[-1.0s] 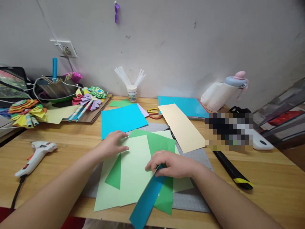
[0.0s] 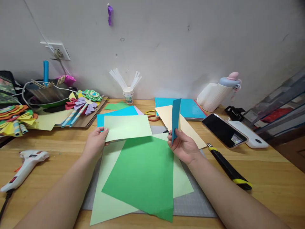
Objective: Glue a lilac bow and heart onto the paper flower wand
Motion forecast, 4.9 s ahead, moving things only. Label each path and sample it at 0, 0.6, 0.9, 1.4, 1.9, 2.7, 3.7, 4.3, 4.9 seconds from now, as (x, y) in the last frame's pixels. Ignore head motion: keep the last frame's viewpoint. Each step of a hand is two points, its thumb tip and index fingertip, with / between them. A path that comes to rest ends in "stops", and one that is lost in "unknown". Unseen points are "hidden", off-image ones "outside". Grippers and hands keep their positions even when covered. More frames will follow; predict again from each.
small blue and cream paper strips: (176, 119) (167, 123) (167, 124) (180, 117) (159, 127) (154, 134) (151, 145) (176, 118) (182, 110)
small pale green paper rectangle: (128, 127) (119, 124) stops
green paper sheet: (143, 175) (143, 175) (144, 174) (134, 143) (134, 145) (135, 137) (131, 134) (164, 118) (181, 118)
large pale green paper sheet: (114, 207) (114, 207) (114, 207) (114, 207) (114, 207) (114, 207) (114, 207) (114, 207) (142, 184)
left hand: (110, 129)/(109, 130) (123, 137)/(121, 136) (129, 143)/(129, 140) (114, 132)/(113, 133) (116, 133)/(114, 133) (123, 137)/(124, 133) (121, 138)/(122, 138) (125, 139)/(125, 134) (129, 146)/(127, 147)
right hand: (173, 129)/(174, 130) (170, 132)/(172, 132) (169, 132)/(171, 132) (177, 126)/(179, 127) (168, 134)/(166, 132) (162, 138)/(164, 138) (160, 145)/(160, 145) (182, 126)/(191, 117) (185, 125)/(187, 125)

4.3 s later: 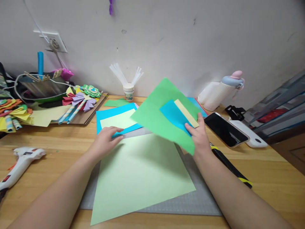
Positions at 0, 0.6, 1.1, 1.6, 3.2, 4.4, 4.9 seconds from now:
small blue and cream paper strips: (179, 116) (186, 108) (185, 110) hidden hidden (156, 140) (179, 105)
green paper sheet: (166, 116) (184, 116) (182, 115) (205, 109) (249, 93) (148, 155) (171, 105)
large pale green paper sheet: (141, 175) (147, 183) (152, 186) (152, 189) (172, 101) (152, 102) (152, 102)
left hand: (126, 136)/(126, 132) (130, 144)/(128, 145) (141, 163)/(132, 152) (139, 160)/(137, 157) (183, 106)/(183, 108) (131, 138)/(131, 137) (127, 134)/(125, 133)
right hand: (185, 124)/(195, 115) (187, 123)/(190, 124) (186, 125)/(189, 125) (197, 120)/(202, 119) (214, 116)/(214, 109) (166, 138)/(164, 134) (190, 101)/(188, 101)

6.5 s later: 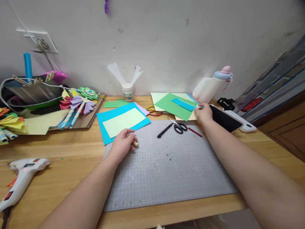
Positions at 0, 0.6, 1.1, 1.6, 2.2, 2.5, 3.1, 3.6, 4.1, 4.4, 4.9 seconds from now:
small pale green paper rectangle: (124, 122) (124, 122) (124, 122) (124, 122) (124, 122) (124, 122) (129, 120) (152, 134) (145, 130) (127, 134) (138, 127)
cream paper sheet: (188, 116) (194, 118) stops
black pen: (165, 130) (149, 140) (83, 120) (86, 121) stops
black-handled scissors: (178, 126) (178, 126) (177, 127) (177, 126) (152, 105) hidden hidden hidden (153, 106) stops
large blue paper sheet: (121, 113) (121, 113) (121, 113) (121, 113) (121, 113) (121, 113) (127, 112) (152, 127) (145, 123) (134, 116) (141, 116)
lilac paper sheet: (143, 109) (143, 109) (143, 109) (143, 109) (143, 109) (143, 109) (148, 104) (177, 113) (185, 100) (153, 130) (151, 136)
left hand: (136, 135)/(135, 133) (148, 143)/(146, 143) (87, 121)/(83, 123) (116, 125)/(111, 120) (113, 124)/(106, 122) (112, 127)/(108, 123) (109, 126)/(106, 119) (136, 133)/(133, 130) (130, 130)/(127, 127) (126, 128)/(119, 123) (131, 129)/(129, 130)
right hand: (193, 107)/(196, 104) (155, 138)/(155, 139) (180, 130)/(181, 130) (179, 129)/(181, 129) (154, 108)/(156, 106) (142, 106)/(145, 105) (144, 115)/(143, 114) (175, 124)/(172, 125) (204, 111)/(201, 111) (174, 127)/(173, 130) (173, 129)/(170, 132)

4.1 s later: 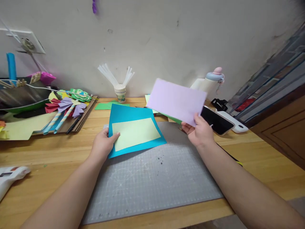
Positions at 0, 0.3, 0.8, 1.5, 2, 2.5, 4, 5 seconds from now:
small pale green paper rectangle: (136, 133) (117, 138) (128, 130) (145, 119) stops
large blue paper sheet: (134, 126) (124, 119) (127, 120) stops
lilac paper sheet: (177, 102) (146, 133) (143, 139) (145, 141) (144, 141) (146, 133) (169, 110) (158, 171)
yellow paper sheet: hidden hidden (163, 117) (170, 132) (170, 140) hidden hidden hidden
left hand: (121, 133)/(118, 130) (116, 131)/(110, 126) (120, 132)/(119, 134) (121, 133)/(119, 139) (120, 133)/(120, 135) (125, 135)/(125, 132) (137, 143)/(133, 131) (122, 138)/(123, 135)
right hand: (195, 113)/(192, 113) (166, 130)/(164, 133) (164, 132)/(161, 134) (164, 134)/(169, 136) (165, 132)/(163, 133) (170, 129)/(168, 126) (176, 124)/(176, 122) (172, 143)/(171, 134)

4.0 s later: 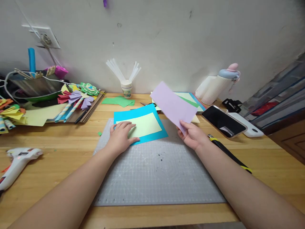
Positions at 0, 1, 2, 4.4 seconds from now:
small pale green paper rectangle: (141, 126) (141, 126) (129, 111) (128, 109)
large blue paper sheet: (138, 119) (138, 119) (130, 106) (130, 107)
lilac paper sheet: (174, 107) (157, 167) stops
left hand: (139, 138)/(136, 126) (124, 132)/(126, 129) (123, 131)/(131, 130) (132, 179)/(127, 168)
right hand: (179, 121)/(180, 120) (174, 141)/(173, 132) (144, 108)/(144, 108) (176, 131)/(173, 127)

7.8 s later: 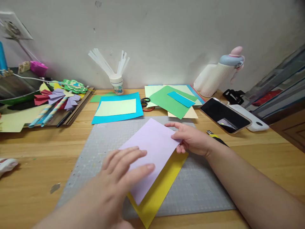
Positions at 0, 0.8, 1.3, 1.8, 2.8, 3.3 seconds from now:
lilac paper sheet: (149, 153) (137, 147) (135, 149) (129, 147) stops
yellow paper sheet: (160, 184) (148, 180) (152, 166) (148, 143) (156, 158) (154, 161)
left hand: (140, 219)/(146, 174) (118, 161)/(133, 154) (116, 162)/(134, 156) (110, 160)/(113, 131) (138, 181)/(145, 174) unknown
right hand: (172, 138)/(166, 127) (163, 158)/(165, 140) (188, 140)/(184, 129) (179, 124)/(179, 112) (173, 182)/(163, 182) (164, 154)/(174, 157)

